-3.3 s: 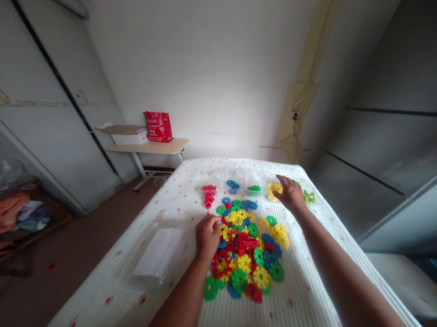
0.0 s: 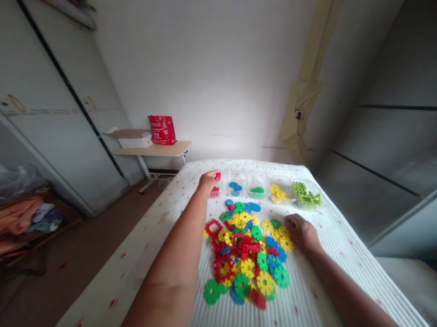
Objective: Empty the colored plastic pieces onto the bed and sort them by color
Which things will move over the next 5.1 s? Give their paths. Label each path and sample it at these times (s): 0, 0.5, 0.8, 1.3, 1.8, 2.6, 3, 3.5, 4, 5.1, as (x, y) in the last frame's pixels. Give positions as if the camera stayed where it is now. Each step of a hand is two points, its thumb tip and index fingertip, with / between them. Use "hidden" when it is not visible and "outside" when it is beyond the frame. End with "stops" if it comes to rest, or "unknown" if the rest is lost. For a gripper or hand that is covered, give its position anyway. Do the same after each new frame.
red notched plastic piece: (218, 176) (219, 186) (219, 186) (219, 186) (219, 186) (219, 186) (219, 186) (219, 186) (219, 186) hidden
small red plastic piece: (231, 208) (231, 208) (228, 206) (222, 201) hidden hidden hidden hidden hidden hidden
long red toothed plastic piece: (251, 246) (251, 246) (251, 246) (251, 246) (251, 246) (250, 242) (235, 224) (241, 233) (220, 199) (214, 185)
left hand: (217, 181)/(217, 171) (216, 204)/(222, 198) (228, 207)/(230, 201) (224, 204)/(224, 203) (215, 179)/(215, 171) (243, 244)/(248, 243) (232, 230)/(233, 229) (238, 250)/(239, 237) (220, 204)/(217, 204) (206, 226)/(214, 221)

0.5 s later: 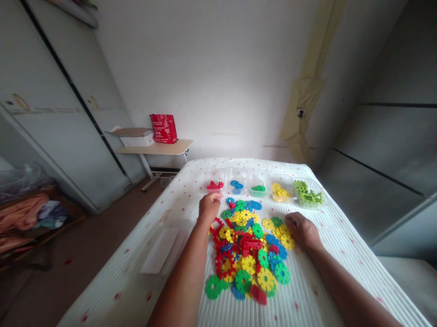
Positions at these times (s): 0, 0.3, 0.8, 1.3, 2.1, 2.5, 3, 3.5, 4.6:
small red plastic piece: (231, 206) (229, 204) (224, 198) hidden hidden hidden hidden hidden hidden
long red toothed plastic piece: (251, 243) (251, 243) (251, 243) (251, 243) (251, 239) (236, 221) (242, 231) (222, 197) (216, 183)
left hand: (218, 202)/(223, 196) (229, 205)/(231, 200) (226, 201)/(225, 201) (216, 177)/(216, 169) (245, 241)/(249, 241) (234, 227)/(234, 226) (239, 247)/(240, 234) (222, 201)/(218, 201) (207, 223)/(215, 218)

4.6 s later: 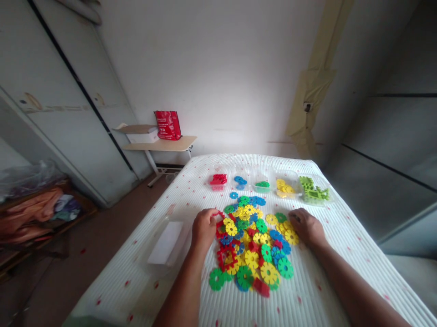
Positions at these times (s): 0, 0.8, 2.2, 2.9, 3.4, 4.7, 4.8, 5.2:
red toothed plastic ring: (218, 218) (222, 218) (240, 229) (237, 227) (234, 227) (230, 208) (220, 187) (219, 178)
left hand: (211, 217)/(219, 213) (220, 222)/(222, 206) (247, 243)/(244, 215) (238, 237)/(240, 214) (232, 238)/(232, 219) (228, 216)/(230, 196) (219, 196)/(221, 181) (217, 184)/(218, 170)

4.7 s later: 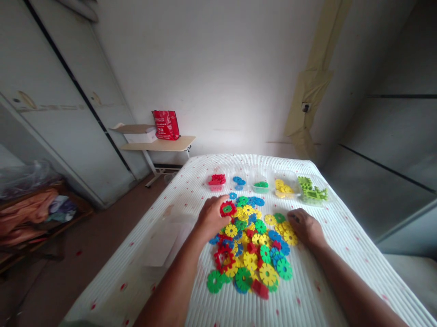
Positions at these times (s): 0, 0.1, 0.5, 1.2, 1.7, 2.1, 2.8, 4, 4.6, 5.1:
pile of colorful plastic pieces: (251, 246) (251, 246) (251, 246) (251, 246) (250, 237) (251, 225) (255, 230) stops
red toothed plastic ring: (228, 209) (218, 188) (217, 179) (217, 179) hidden hidden hidden hidden hidden hidden
short red plastic piece: hidden hidden hidden hidden hidden hidden (267, 229) (267, 229) (260, 225) (232, 197)
left hand: (226, 217)/(228, 197) (217, 197)/(219, 182) (215, 185)/(216, 171) (234, 232)/(238, 214) (248, 297)/(241, 241) (245, 249)/(247, 225) (236, 240)/(237, 238) (228, 230)/(231, 231) (227, 230)/(231, 231) (221, 225)/(226, 225)
right hand: (292, 217)/(288, 218) (292, 217)/(288, 218) (291, 217)/(288, 219) (291, 217)/(288, 218) (259, 307)/(245, 261) (263, 251)/(254, 236) (300, 225)/(293, 224) (283, 247)/(284, 249) (265, 233)/(263, 227) (231, 201)/(228, 196)

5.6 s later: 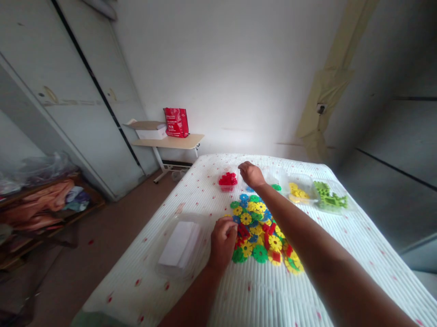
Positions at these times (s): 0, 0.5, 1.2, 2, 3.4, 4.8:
red plastic stick: hidden (274, 228) (274, 228) (273, 225) (251, 191) hidden
left hand: (233, 227)/(237, 227) (243, 231)/(248, 230) (264, 223)/(270, 223) (268, 225)/(273, 227) (251, 197)/(248, 201) (235, 230)/(240, 228)
right hand: (242, 169)/(238, 169) (321, 217)/(314, 214) (315, 217)/(308, 215) (315, 217)/(308, 215) (314, 218)/(307, 216) (277, 253)/(269, 244)

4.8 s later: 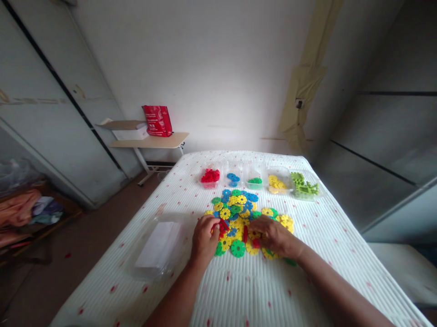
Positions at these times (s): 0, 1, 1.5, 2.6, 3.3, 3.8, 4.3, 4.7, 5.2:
bunch of red plastic sticks: (253, 239) (254, 237) (255, 238) (257, 249) (252, 244) (245, 239) (219, 175) (209, 173) (209, 173)
right hand: (254, 243)/(247, 235) (264, 232)/(265, 238) (265, 235)/(259, 233) (265, 251)/(260, 254) (260, 245)/(250, 246) (253, 237)/(249, 238) (215, 184)/(215, 177) (215, 176)/(211, 168) (277, 205)/(274, 206)

